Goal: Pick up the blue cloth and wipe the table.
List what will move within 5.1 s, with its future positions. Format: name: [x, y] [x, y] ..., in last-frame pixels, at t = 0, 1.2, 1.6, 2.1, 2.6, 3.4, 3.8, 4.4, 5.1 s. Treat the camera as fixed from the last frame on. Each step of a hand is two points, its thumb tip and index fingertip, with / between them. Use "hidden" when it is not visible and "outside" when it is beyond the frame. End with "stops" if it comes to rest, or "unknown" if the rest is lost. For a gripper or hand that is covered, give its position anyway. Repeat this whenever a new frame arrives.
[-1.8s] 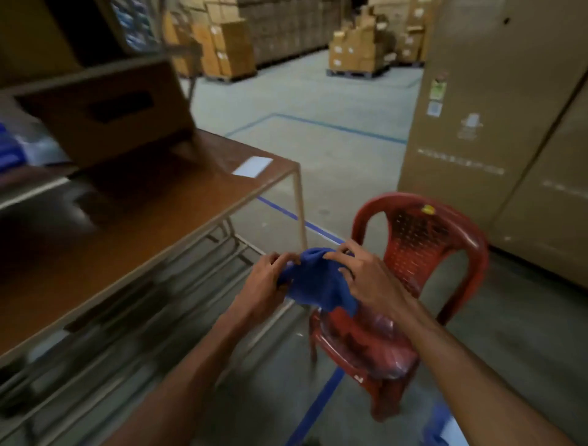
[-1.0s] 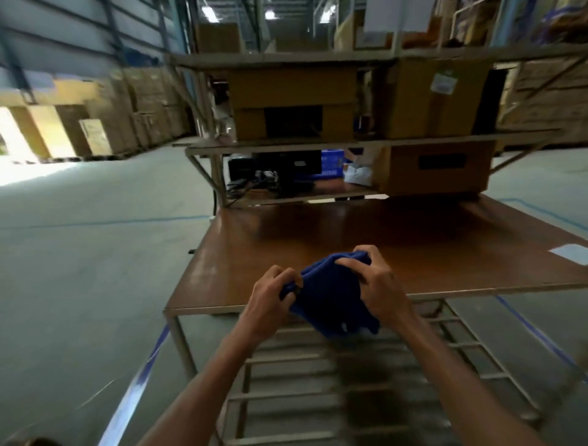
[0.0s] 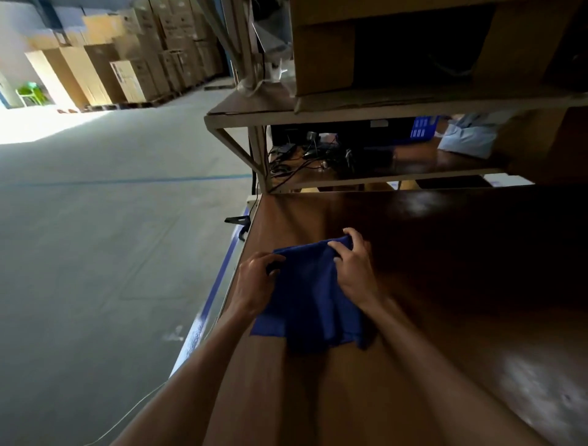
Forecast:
blue cloth: [310, 294] [284, 236] [289, 212] [284, 208] [283, 241] [286, 298] [292, 327] [255, 414] [361, 331]
left hand: [270, 276]/[282, 259] [262, 256]/[251, 241] [266, 248]/[254, 233] [265, 244]/[254, 230] [257, 248]/[247, 237] [240, 296]/[234, 280] [241, 304]/[242, 290] [257, 315]/[258, 302] [294, 324]/[290, 298]
right hand: [336, 259]/[332, 245] [275, 234]/[283, 219] [278, 210]/[290, 200] [278, 206]/[286, 197] [278, 239]/[282, 226] [273, 298]/[280, 275] [277, 327]/[292, 299] [240, 430]/[243, 382] [339, 321]/[358, 297]

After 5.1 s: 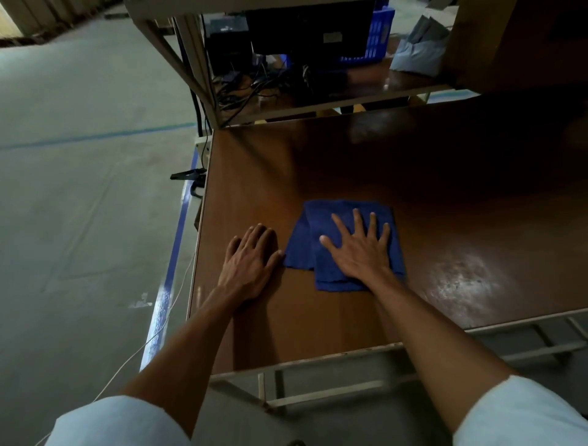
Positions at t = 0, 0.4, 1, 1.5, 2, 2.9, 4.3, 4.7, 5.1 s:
blue cloth: [345, 244] [341, 245] [399, 296] [466, 281] [431, 253] [484, 240] [474, 178] [476, 180] [555, 229]
left hand: [279, 248]/[270, 227] [283, 237]/[278, 216] [330, 254]/[318, 229] [351, 265]/[336, 236] [369, 239]/[353, 219] [421, 232]/[405, 211] [461, 204]/[437, 184] [454, 204]/[436, 184] [485, 227]/[458, 208]
right hand: [324, 237]/[337, 214] [321, 239]/[328, 213] [384, 290]/[393, 255] [450, 273]/[451, 243] [417, 247]/[414, 218] [469, 233]/[467, 208] [469, 168]/[463, 153] [469, 174]/[463, 159] [539, 221]/[544, 198]

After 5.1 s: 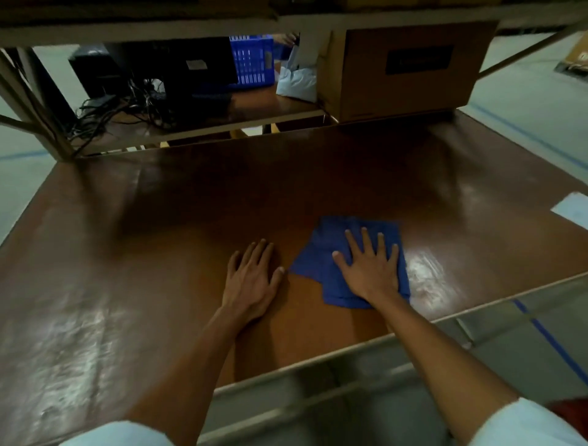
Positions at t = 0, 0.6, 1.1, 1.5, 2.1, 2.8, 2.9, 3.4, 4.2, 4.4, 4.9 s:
blue cloth: [354, 260] [397, 294] [413, 244] [425, 226] [475, 282] [524, 244] [541, 225] [514, 199] [496, 157] [484, 145] [458, 132]
left hand: [280, 265]/[269, 244] [288, 274]/[277, 249] [362, 243]/[350, 222] [365, 243]/[351, 222] [369, 242]/[350, 222] [465, 222]/[450, 204] [468, 218]/[451, 201] [473, 203]/[452, 190] [481, 170]/[463, 157] [483, 169]/[465, 155] [485, 168]/[468, 153]
right hand: [337, 254]/[349, 229] [387, 291]/[386, 260] [400, 239]/[397, 215] [414, 220]/[409, 200] [468, 284]/[456, 254] [514, 239]/[505, 216] [530, 217]/[531, 200] [506, 195]/[499, 177] [489, 152]/[487, 142] [479, 139]/[479, 132] [452, 125]/[451, 119]

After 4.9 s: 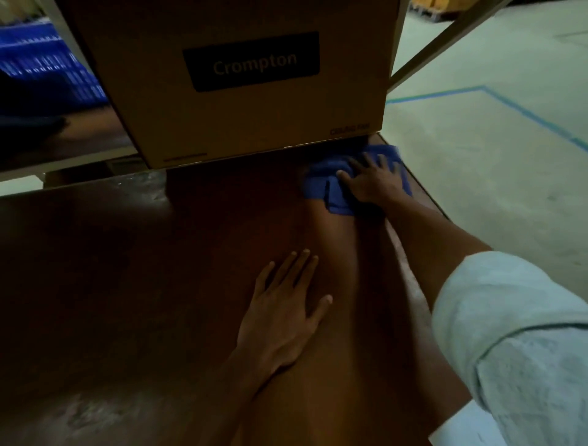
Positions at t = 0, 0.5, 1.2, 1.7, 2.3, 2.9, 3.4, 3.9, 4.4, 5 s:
blue cloth: [356, 180] [376, 241] [488, 414] outside outside hidden hidden outside outside outside
left hand: [328, 293]/[313, 250] [328, 294]/[312, 257] outside/[297, 383] outside outside unknown
right hand: [339, 172]/[350, 156] [363, 243]/[364, 214] outside/[499, 393] outside outside unknown

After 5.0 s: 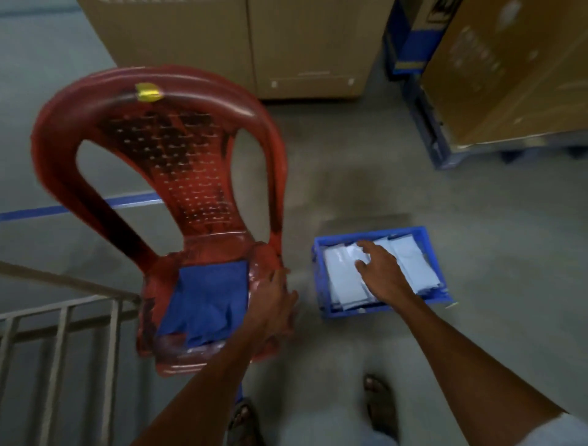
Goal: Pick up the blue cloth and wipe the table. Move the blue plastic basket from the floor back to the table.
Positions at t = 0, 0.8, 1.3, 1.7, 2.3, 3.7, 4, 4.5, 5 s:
blue plastic basket of white packets: [380, 271] [377, 271] [373, 274] [390, 264] outside hidden hidden hidden hidden
left hand: [294, 293]/[285, 272] [346, 289]/[334, 274] [326, 283]/[320, 262] [330, 271]/[322, 249] outside unknown
right hand: [357, 262]/[358, 246] [432, 266]/[434, 256] [430, 263]/[433, 248] [459, 253]/[461, 234] outside unknown

